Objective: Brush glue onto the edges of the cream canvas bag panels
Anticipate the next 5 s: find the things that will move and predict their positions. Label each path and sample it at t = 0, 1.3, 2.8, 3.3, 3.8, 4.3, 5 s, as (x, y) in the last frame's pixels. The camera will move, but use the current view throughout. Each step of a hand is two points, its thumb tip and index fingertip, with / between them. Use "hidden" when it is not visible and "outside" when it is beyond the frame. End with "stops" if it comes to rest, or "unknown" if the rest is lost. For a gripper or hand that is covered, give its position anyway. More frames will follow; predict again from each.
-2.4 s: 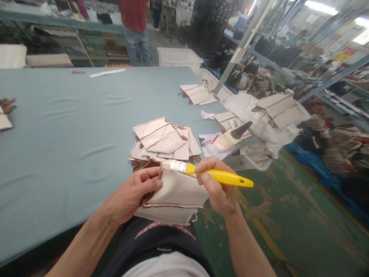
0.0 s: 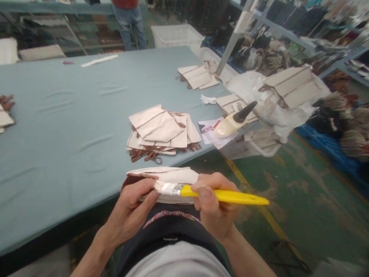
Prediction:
yellow-handled glue brush: (210, 195) (252, 171) (154, 136) (95, 127) (57, 154) (99, 133) (108, 123)
cream canvas bag with brown lining: (166, 187) (207, 184) (115, 172) (54, 178) (53, 174) (82, 163) (116, 161)
left hand: (159, 188)/(164, 199) (194, 161)/(189, 168) (88, 163)/(114, 169) (36, 184)/(62, 190) (48, 178)/(73, 179) (78, 166)/(95, 167) (91, 160)/(105, 166)
right hand: (198, 182)/(193, 189) (233, 167)/(232, 172) (142, 132)/(141, 133) (83, 121)/(96, 127) (46, 149)/(54, 159) (81, 135)/(89, 145) (93, 115)/(107, 133)

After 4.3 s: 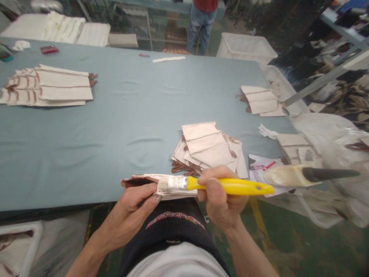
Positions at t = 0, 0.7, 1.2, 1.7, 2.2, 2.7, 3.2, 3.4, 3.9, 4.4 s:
yellow-handled glue brush: (214, 185) (225, 174) (207, 166) (176, 164) (164, 159) (177, 184) (188, 228) (189, 221) (187, 250) (203, 251)
cream canvas bag with brown lining: (163, 187) (193, 198) (169, 190) (151, 196) (144, 195) (149, 187) (152, 211) (153, 214) (158, 226) (167, 213)
left hand: (161, 192)/(172, 195) (174, 189)/(179, 196) (155, 182)/(158, 195) (130, 177)/(138, 190) (129, 175)/(140, 187) (136, 173)/(148, 180) (141, 194)/(154, 195) (142, 199)/(156, 197) (149, 208)/(163, 196) (168, 202)/(170, 191)
right hand: (198, 182)/(191, 186) (219, 165)/(210, 178) (203, 151)/(195, 169) (164, 159)/(159, 169) (153, 153)/(154, 166) (167, 179)/(162, 180) (171, 213)/(165, 214) (174, 211)/(166, 213) (175, 250)/(168, 246) (182, 234)/(180, 246)

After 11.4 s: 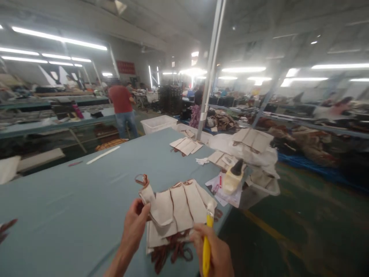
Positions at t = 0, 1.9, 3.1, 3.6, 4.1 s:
yellow-handled glue brush: (208, 239) hidden (257, 231) hidden hidden
cream canvas bag with brown lining: (159, 209) outside (200, 247) (191, 249) (187, 250)
left hand: (149, 204)/(148, 204) outside (189, 241)/(194, 255) (184, 238)/(192, 249) (185, 234)/(190, 244)

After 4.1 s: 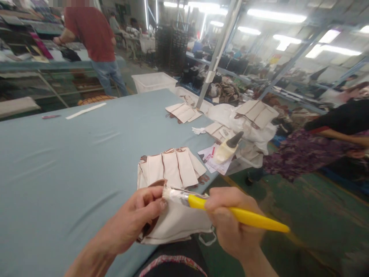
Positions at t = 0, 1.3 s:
cream canvas bag with brown lining: (175, 217) (187, 234)
left hand: (174, 204)/(178, 209) (181, 225)/(182, 221)

